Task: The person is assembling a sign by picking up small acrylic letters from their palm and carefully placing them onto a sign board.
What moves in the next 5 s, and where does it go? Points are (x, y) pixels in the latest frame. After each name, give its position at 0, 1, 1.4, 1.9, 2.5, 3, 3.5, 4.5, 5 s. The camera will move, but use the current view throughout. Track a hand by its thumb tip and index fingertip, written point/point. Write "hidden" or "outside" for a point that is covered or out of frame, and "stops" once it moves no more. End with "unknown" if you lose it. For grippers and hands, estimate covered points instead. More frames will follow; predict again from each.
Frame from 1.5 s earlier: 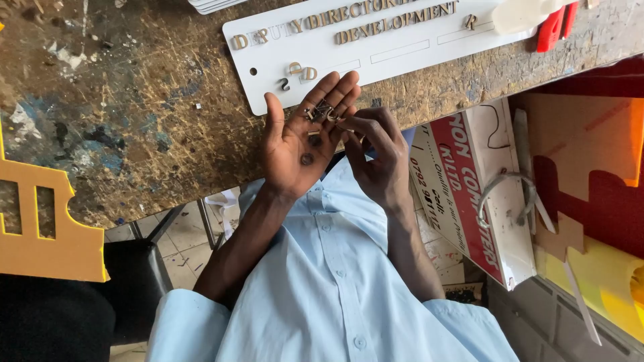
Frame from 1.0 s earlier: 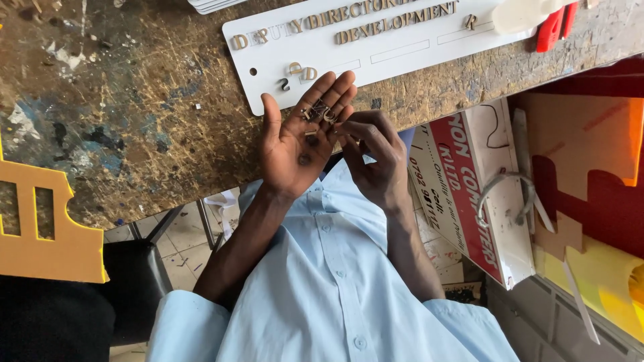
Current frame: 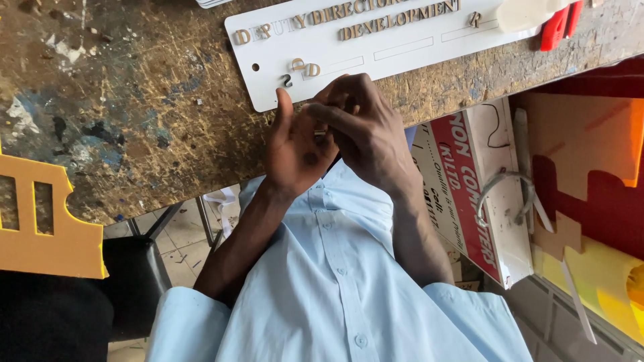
handful of small acrylic letters: (316, 129) (300, 117) (263, 109) (234, 95) (210, 83) (213, 83) (212, 81) (210, 77) (217, 86)
small acrylic letter T: hidden hidden (322, 95) (315, 90) (316, 49) (293, 31) (288, 23) stops
left hand: (280, 93)/(335, 103) (249, 90)/(318, 75) (201, 86)/(273, 59) (158, 82)/(234, 39) (126, 75)/(195, 26) (130, 77)/(202, 30) (134, 71)/(203, 27) (131, 70)/(202, 24) (134, 81)/(204, 29)
right hand: (323, 116)/(307, 109) (316, 109)/(320, 105) (324, 98)/(321, 85) (318, 94)/(316, 79) (315, 56)/(310, 41) (294, 32)/(288, 16) (292, 25)/(287, 18) (318, 26)/(310, 17) (328, 84)/(325, 72)

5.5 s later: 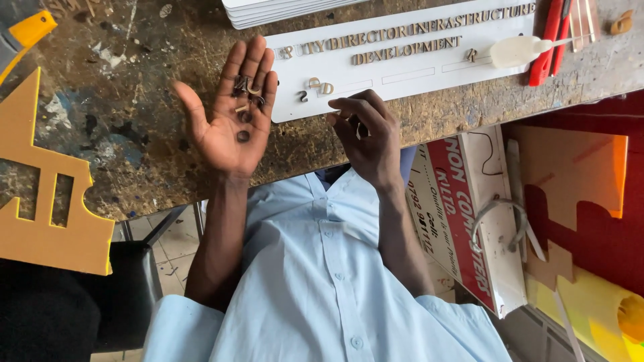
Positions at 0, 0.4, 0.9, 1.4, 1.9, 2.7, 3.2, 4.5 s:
handful of small acrylic letters: (247, 97) (254, 96) (248, 91) (245, 94) (241, 96) (255, 103) (213, 99) (257, 103)
left hand: (174, 87)/(242, 45) (175, 87)/(258, 46) (174, 79)/(252, 39) (172, 90)/(247, 45) (174, 92)/(239, 49) (183, 89)/(264, 51) (139, 91)/(209, 42) (194, 90)/(255, 50)
right hand: (330, 115)/(330, 107) (286, 112)/(281, 93) (269, 117)/(260, 105) (256, 120)/(263, 108) (258, 121)/(257, 111) (302, 122)/(307, 96) (363, 108)/(352, 100) (370, 117)/(363, 108)

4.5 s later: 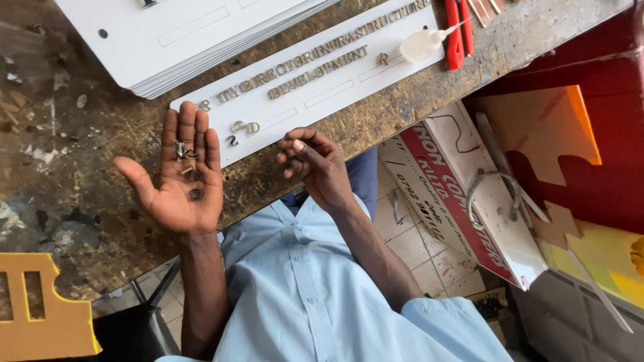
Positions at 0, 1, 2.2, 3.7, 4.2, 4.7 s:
handful of small acrylic letters: (187, 160) (171, 172) (220, 165) (211, 164) (206, 166) (235, 151)
left hand: (120, 167)/(172, 113) (103, 175)/(151, 124) (157, 151)/(213, 116) (163, 149)/(195, 132) (156, 154)/(190, 135) (178, 143)/(224, 113)
right hand: (296, 144)/(288, 138) (255, 137)/(258, 120) (273, 148)/(264, 135) (249, 172)/(239, 158) (238, 181)/(230, 165) (307, 138)/(274, 124)

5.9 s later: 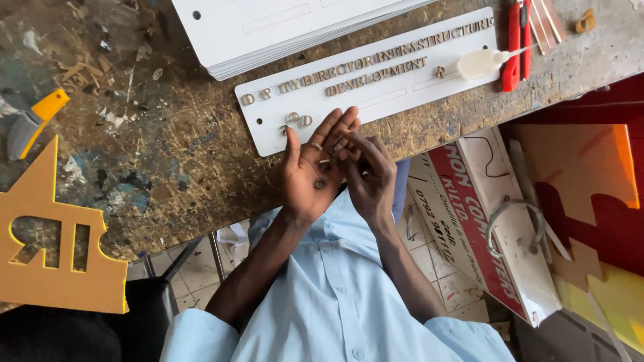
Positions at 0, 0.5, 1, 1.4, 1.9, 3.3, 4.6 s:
handful of small acrylic letters: (323, 161) (343, 167) (340, 161) (346, 161) (349, 160) (327, 162) (232, 144)
left hand: (285, 131)/(339, 109) (316, 129)/(364, 116) (306, 126)/(356, 112) (315, 127)/(359, 114) (319, 125)/(365, 114) (299, 125)/(338, 116) (175, 122)/(221, 84)
right hand: (341, 151)/(346, 129) (355, 157)/(357, 148) (375, 155)/(373, 147) (393, 154)/(387, 147) (401, 156)/(396, 151) (399, 152)/(390, 135) (319, 158)/(316, 145)

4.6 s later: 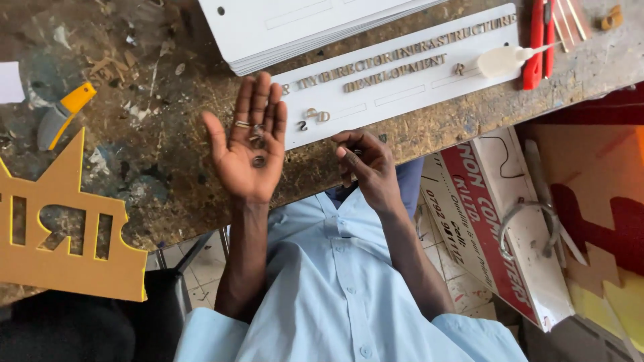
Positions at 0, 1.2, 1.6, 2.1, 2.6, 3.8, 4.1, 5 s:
handful of small acrylic letters: (255, 139) (321, 146) (336, 151) hidden hidden outside outside outside
left hand: (201, 117)/(245, 80) (283, 120)/(329, 98) (320, 126)/(352, 117) (351, 135)/(378, 131) (408, 102)/(439, 104) outside outside outside
right hand: (338, 154)/(336, 142) (340, 165)/(333, 158) (359, 158)/(353, 146) (366, 162)/(359, 153) (469, 140)/(459, 129) outside outside outside

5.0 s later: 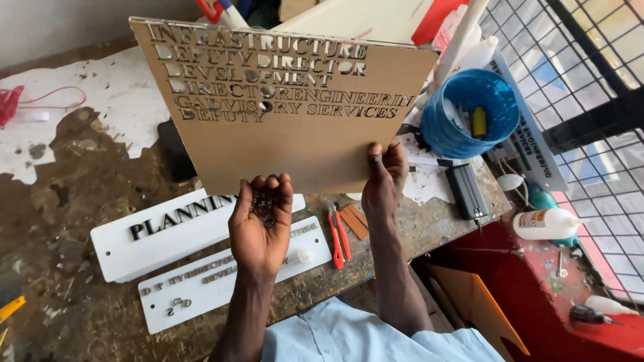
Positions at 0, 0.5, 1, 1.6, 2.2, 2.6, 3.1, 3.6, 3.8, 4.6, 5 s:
handful of small acrylic letters: (264, 205) (184, 284) outside outside outside outside outside outside outside outside outside
brown sheet with laser-cut words: (280, 113) (180, 194) (116, 298) outside outside (84, 358) (112, 361) (98, 354) (79, 356) (55, 351) outside
left hand: (243, 186)/(263, 182) (158, 268)/(178, 261) outside outside outside outside outside outside outside outside outside
right hand: (376, 143)/(373, 143) (282, 218)/(282, 219) (193, 318)/(197, 316) outside outside outside outside outside outside outside outside

